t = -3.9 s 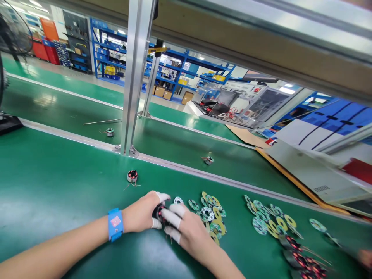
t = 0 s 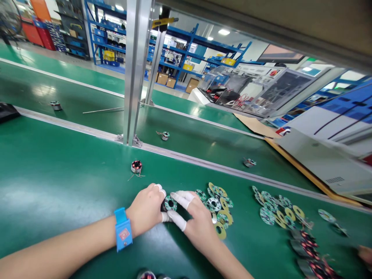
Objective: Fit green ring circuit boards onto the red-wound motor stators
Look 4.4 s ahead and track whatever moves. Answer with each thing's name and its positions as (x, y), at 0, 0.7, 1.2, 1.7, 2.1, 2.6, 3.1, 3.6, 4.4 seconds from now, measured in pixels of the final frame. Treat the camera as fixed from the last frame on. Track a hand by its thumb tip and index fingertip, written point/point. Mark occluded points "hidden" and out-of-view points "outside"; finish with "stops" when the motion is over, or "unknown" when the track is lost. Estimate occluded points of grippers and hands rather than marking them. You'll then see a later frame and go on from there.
left hand: (169, 211)/(162, 205) (168, 213)/(162, 204) (164, 211)/(162, 205) (164, 212)/(163, 208) (171, 216)/(165, 205) (169, 216)/(165, 207) (170, 219)/(169, 206) (168, 216)/(168, 220) (172, 215)/(174, 194)
right hand: (172, 208)/(169, 195) (173, 208)/(168, 195) (170, 207)/(167, 198) (168, 207)/(167, 200) (174, 214)/(169, 194) (174, 212)/(168, 200) (174, 213)/(168, 201) (176, 215)/(170, 199) (182, 203)/(178, 205)

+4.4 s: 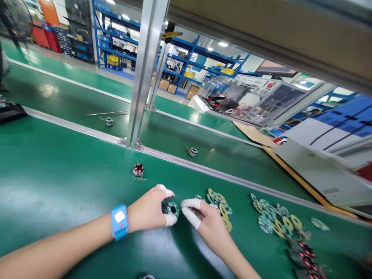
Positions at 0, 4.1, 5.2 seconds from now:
red-wound motor stator: (171, 210) (169, 145) (169, 145)
green ring circuit board: (173, 209) (169, 141) (169, 141)
red-wound motor stator: (138, 170) (172, 208) (172, 214)
left hand: (173, 219)/(175, 199) (176, 198)/(168, 201) (168, 204)/(169, 210)

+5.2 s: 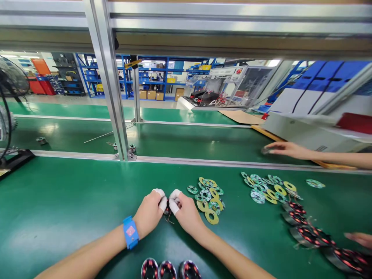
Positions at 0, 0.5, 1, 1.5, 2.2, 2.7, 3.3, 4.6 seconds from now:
green ring circuit board: (192, 189) (189, 190) (182, 196) (169, 205) (169, 205) (169, 205) (170, 205) (173, 208)
left hand: (162, 199)/(165, 205) (173, 219)/(165, 202) (174, 222)/(162, 206) (175, 218)/(162, 207) (177, 213)/(163, 207) (176, 215)/(163, 208) (173, 214)/(164, 209) (172, 220)/(166, 213)
right hand: (171, 200)/(170, 205) (191, 194)/(192, 193) (184, 203)/(186, 194) (172, 212)/(167, 201) (172, 211)/(168, 203) (172, 212)/(169, 205) (170, 211)/(166, 208) (173, 214)/(174, 215)

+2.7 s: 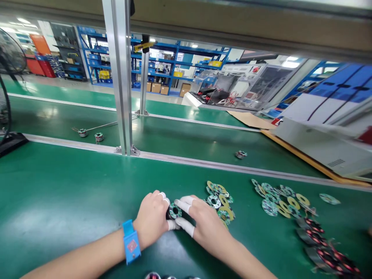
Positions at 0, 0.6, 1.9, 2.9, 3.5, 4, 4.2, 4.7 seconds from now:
red-wound motor stator: (173, 212) (173, 213) (176, 218) (177, 216) (173, 211) (177, 221) (178, 220) (178, 218)
left hand: (182, 221)/(167, 211) (178, 219)/(167, 212) (176, 225)/(170, 217) (181, 225)/(172, 213) (176, 217)/(174, 210) (170, 224)/(173, 213) (171, 221)/(173, 215) (185, 228)/(172, 215)
right hand: (178, 218)/(175, 210) (176, 218)/(171, 214) (179, 221)/(180, 222) (177, 227)/(171, 212) (179, 213)/(177, 199) (174, 216)/(178, 220) (174, 219)/(177, 221) (173, 214)/(173, 222)

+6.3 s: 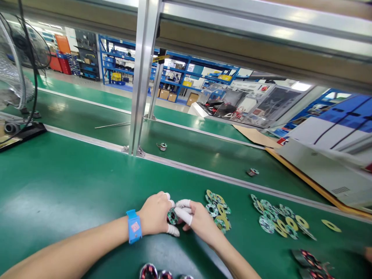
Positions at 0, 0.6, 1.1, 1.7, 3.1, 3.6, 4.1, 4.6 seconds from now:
red-wound motor stator: (172, 218) (178, 221) (172, 210) (168, 207) (170, 213) (171, 217) (173, 220) (169, 221)
green ring circuit board: (173, 217) hidden hidden hidden (190, 199) stops
left hand: (183, 239)/(170, 214) (185, 239)/(170, 217) (177, 233)/(176, 210) (166, 225)/(175, 196) (165, 209)/(166, 214) (166, 212)/(166, 216) (167, 214)/(167, 217) (164, 213)/(163, 221)
right hand: (171, 212)/(174, 214) (171, 222)/(169, 220) (188, 198)/(191, 204) (181, 200)/(177, 199) (173, 204)/(174, 212) (174, 208)/(172, 214) (175, 212)/(174, 219) (174, 215)/(174, 222)

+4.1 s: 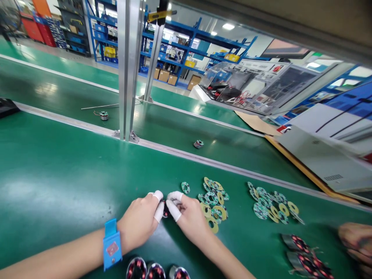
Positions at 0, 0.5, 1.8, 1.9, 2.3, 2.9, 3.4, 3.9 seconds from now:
red-wound motor stator: (166, 209) (162, 210) (162, 215) (161, 211) (160, 196) (160, 196) (161, 197) (163, 198)
green ring circuit board: (185, 188) (185, 188) (184, 187) (184, 188) (178, 188) (172, 193) hidden hidden
left hand: (159, 203)/(160, 206) (157, 202)/(156, 210) (158, 231)/(169, 201) (161, 227)/(168, 206) (164, 215)/(161, 190) (164, 210)/(162, 193) (163, 212)/(158, 197) (163, 210)/(156, 199)
right hand: (168, 201)/(167, 208) (168, 204)/(167, 211) (191, 189)/(174, 180) (189, 189)/(176, 184) (178, 186)/(174, 182) (176, 198)/(172, 181) (168, 191)/(162, 190) (164, 189)/(161, 195)

